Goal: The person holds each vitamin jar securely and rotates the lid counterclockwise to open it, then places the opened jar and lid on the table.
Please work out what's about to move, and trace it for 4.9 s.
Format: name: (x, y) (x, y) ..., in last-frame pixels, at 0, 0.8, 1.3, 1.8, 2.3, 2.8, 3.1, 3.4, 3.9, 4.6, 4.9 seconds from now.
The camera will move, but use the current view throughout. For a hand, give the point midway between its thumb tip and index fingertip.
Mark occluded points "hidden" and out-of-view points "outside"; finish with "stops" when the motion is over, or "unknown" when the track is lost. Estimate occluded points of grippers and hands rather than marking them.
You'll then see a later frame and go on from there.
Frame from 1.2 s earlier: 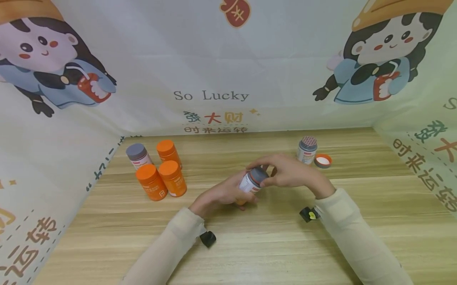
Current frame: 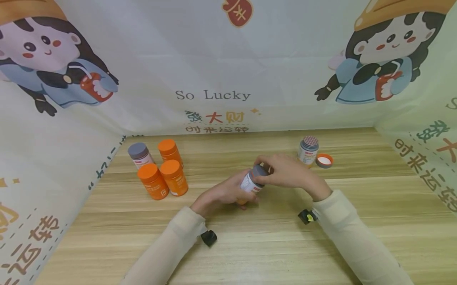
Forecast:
white-labelled vitamin jar with grey neck: (249, 185) (249, 185) (250, 185) (250, 185) (249, 183) (244, 168) (249, 155) (254, 153) (257, 155) stops
grey lid with orange inside: (260, 173) (261, 174) (260, 173) (262, 172) (267, 164) (274, 156) (277, 156) (277, 155) (276, 153) (277, 160) (278, 161)
left hand: (251, 186) (251, 186) (252, 187) (252, 187) (250, 185) (247, 165) (247, 149) (253, 148) (256, 150) (252, 155) (253, 154)
right hand: (248, 173) (249, 177) (249, 175) (251, 174) (253, 167) (260, 157) (262, 155) (264, 154) (264, 152) (266, 157) (267, 154)

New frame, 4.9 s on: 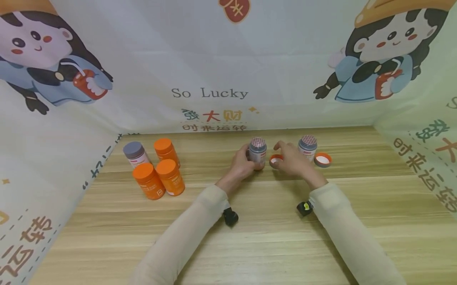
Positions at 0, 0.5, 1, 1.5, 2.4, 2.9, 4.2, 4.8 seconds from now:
orange vitamin jar with orange lid: (171, 177) (171, 177) (171, 177) (171, 177) (183, 176) (188, 175) (222, 176) (241, 180)
left hand: (251, 154) (231, 154) (192, 154) (179, 152) (183, 154) (195, 167) (222, 175) (243, 179)
right hand: (265, 153) (270, 142) (265, 145) (262, 146) (259, 149) (255, 152) (248, 160) (242, 163)

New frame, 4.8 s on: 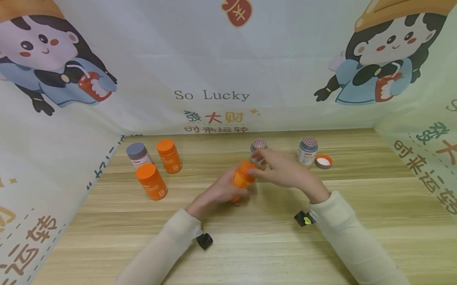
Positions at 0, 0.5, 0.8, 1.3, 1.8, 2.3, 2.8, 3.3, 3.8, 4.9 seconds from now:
right hand: (244, 164) (244, 171) (245, 173) (246, 173) (246, 174) (246, 176) (243, 179) (244, 178) (246, 176) (249, 175)

